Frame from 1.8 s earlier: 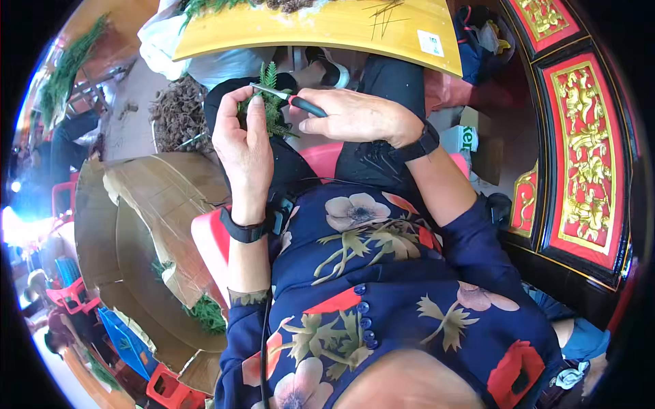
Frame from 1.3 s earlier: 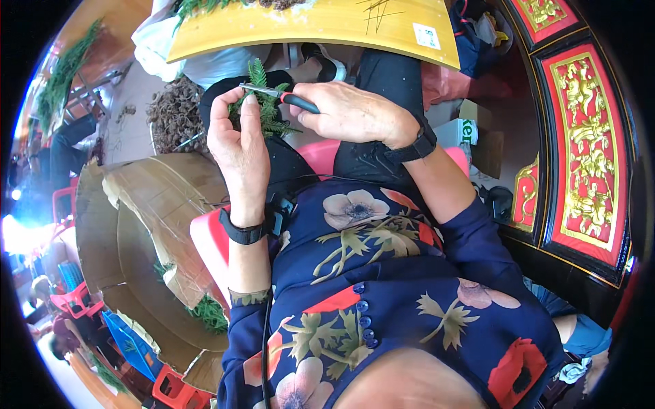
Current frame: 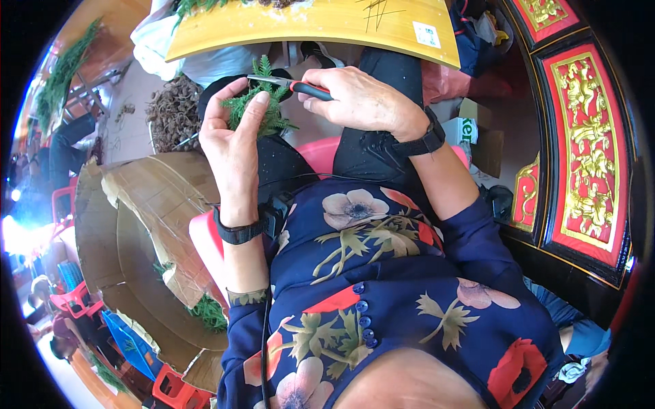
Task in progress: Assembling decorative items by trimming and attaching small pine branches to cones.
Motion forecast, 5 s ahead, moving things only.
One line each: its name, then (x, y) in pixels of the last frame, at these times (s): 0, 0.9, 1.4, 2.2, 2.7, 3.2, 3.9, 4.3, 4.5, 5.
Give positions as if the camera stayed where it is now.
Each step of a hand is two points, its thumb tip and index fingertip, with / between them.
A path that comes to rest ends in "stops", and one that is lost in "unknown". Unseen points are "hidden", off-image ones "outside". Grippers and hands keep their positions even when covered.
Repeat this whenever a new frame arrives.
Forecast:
red and black pliers: (295, 86) (289, 90) (288, 90) (314, 81) outside outside (438, 20) (417, 10) stops
pine sprig and cone decoration: (262, 105) (259, 98) (254, 98) (279, 118) outside outside stops
left hand: (264, 93)/(250, 88) (264, 96)/(246, 86) (258, 98)/(243, 89) (275, 104)/(271, 93) (273, 101)/(253, 82) (288, 104)/(265, 84) (280, 39)/(269, 23) (287, 8)/outside (285, 5)/outside (287, 32)/(286, 27)
right hand: (305, 102)/(310, 94) (303, 105)/(313, 100) (299, 112)/(305, 105) (344, 97)/(334, 84) outside outside/(416, 4) (387, 13)/(398, 2) (353, 50)/(359, 28) (364, 51)/(365, 22) (357, 52)/(354, 20)

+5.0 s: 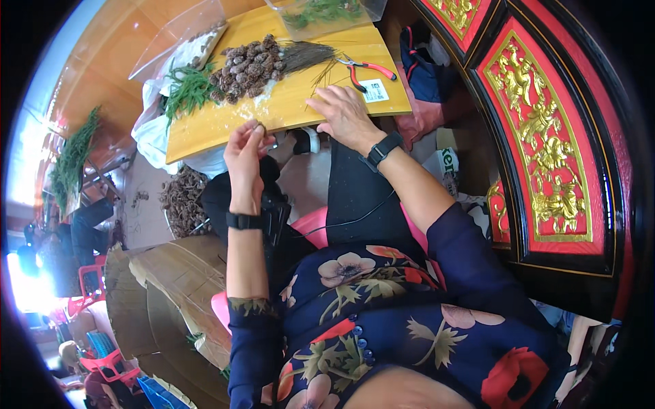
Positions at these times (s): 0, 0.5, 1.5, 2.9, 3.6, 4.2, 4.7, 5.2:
small brown pine cone: (254, 129) (271, 183) (271, 184) (230, 188) (226, 188) (236, 189) (231, 189) (229, 194)
left hand: (257, 128)/(256, 122) (269, 183)/(270, 174) (268, 187)/(269, 169) (230, 199)/(220, 177) (228, 199)/(214, 179) (229, 200)/(219, 181) (226, 202)/(217, 186) (210, 204)/(211, 191)
right hand: (322, 128)/(310, 100) (312, 125)/(307, 117) (306, 79)/(310, 76) (259, 180)/(255, 175) (253, 183)/(253, 177) stops

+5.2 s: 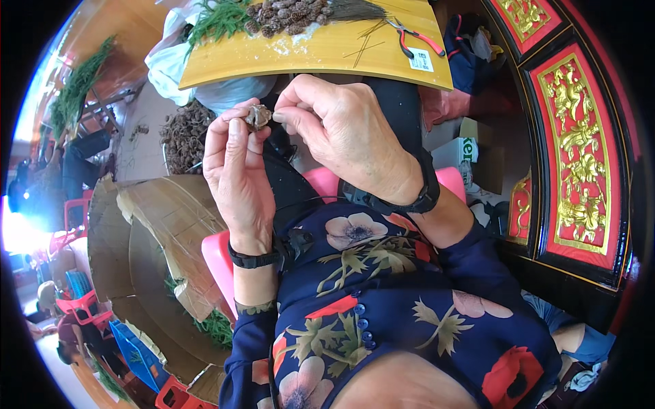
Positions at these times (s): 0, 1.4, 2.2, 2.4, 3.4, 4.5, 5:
small brown pine cone: (258, 117) (261, 120) (273, 138) (276, 142) (305, 142) (280, 134) (286, 138)
thin dark wire: (270, 113) (255, 117) (266, 128) (284, 127) hidden (285, 111) hidden
left hand: (233, 124)/(237, 109) (235, 122)/(241, 110) (243, 129)/(257, 125) (250, 129)/(265, 125) (288, 124)/(292, 120) (266, 123)/(266, 114) (276, 119)/(283, 116)
right hand: (288, 112)/(292, 108) (294, 107)/(292, 100) (299, 107)/(300, 104) (304, 111)/(304, 107) (287, 110)/(288, 109) (292, 100)/(282, 97) (284, 108)/(278, 108)

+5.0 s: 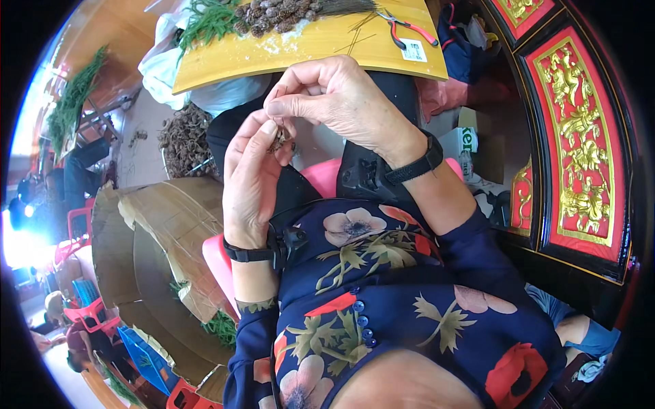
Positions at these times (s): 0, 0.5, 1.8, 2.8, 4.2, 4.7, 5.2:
small brown pine cone: (277, 138) (266, 142) (266, 144) hidden (263, 153) (259, 147) (255, 141)
thin dark wire: hidden hidden hidden (303, 121) (250, 116) (261, 123) (258, 117)
left hand: (266, 120)/(273, 116) (259, 125)/(268, 134) (271, 134)/(283, 137) (285, 126)/(297, 135) (260, 126)/(277, 128) (253, 130)/(265, 131) (244, 129)/(265, 123)
right hand: (273, 109)/(268, 109) (275, 118)/(278, 117) (529, 371)/(576, 367) outside (551, 172)/(536, 167) (280, 124)/(269, 108) (283, 113)/(274, 101)

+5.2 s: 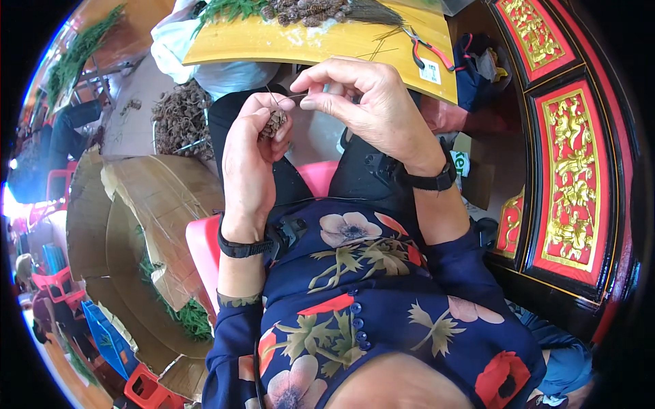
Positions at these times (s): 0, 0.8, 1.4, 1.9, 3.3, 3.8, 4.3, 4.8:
small brown pine cone: (272, 124) (278, 125) (275, 123) (284, 120) (277, 114) (285, 122) (287, 118) (279, 105)
left hand: (264, 110)/(286, 108) (266, 111)/(283, 108) (266, 109)/(282, 109) (272, 107)/(292, 102) (268, 101)/(283, 96) (271, 105)/(300, 100) (280, 108)/(295, 94) (271, 99)/(253, 83)

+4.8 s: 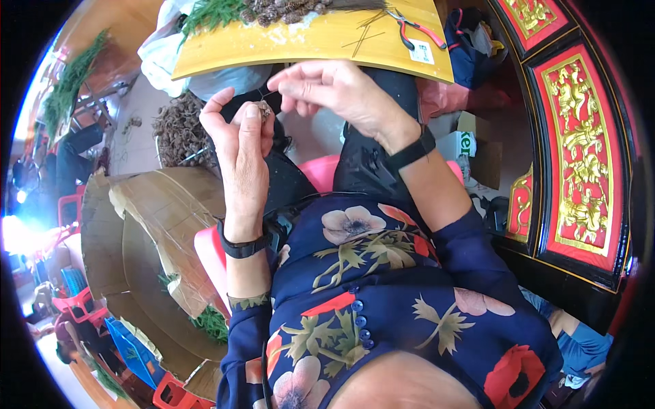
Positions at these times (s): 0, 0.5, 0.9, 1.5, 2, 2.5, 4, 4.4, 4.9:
small brown pine cone: (262, 110) (291, 114) (316, 93) (314, 125) (308, 134) (305, 138) (313, 79) (295, 56) (303, 60)
thin dark wire: (264, 96) hidden hidden hidden hidden hidden (312, 54) hidden hidden
bunch of green pine sprigs: (214, 12) (214, 12) (214, 12) (219, 15) (220, 12) (249, 21) (243, 6) stops
single green pine sprig: hidden hidden hidden hidden hidden hidden (261, 24) (281, 48) (286, 37)
left hand: (252, 107)/(234, 93) (285, 106)/(265, 90) (267, 47)/(240, 29) (220, 25)/(207, 15) (210, 17)/(199, 13) (234, 22)/(227, 21) (213, 40)/(234, 29) (244, 64)/(268, 58) (253, 57)/(251, 47)
right hand: (281, 94)/(271, 93) (294, 98)/(284, 100) (328, 78)/(317, 80) (322, 108)/(313, 111) (315, 112)/(307, 118) (311, 118)/(303, 122) (320, 64)/(314, 66) (302, 41)/(298, 44) (310, 41)/(302, 47)

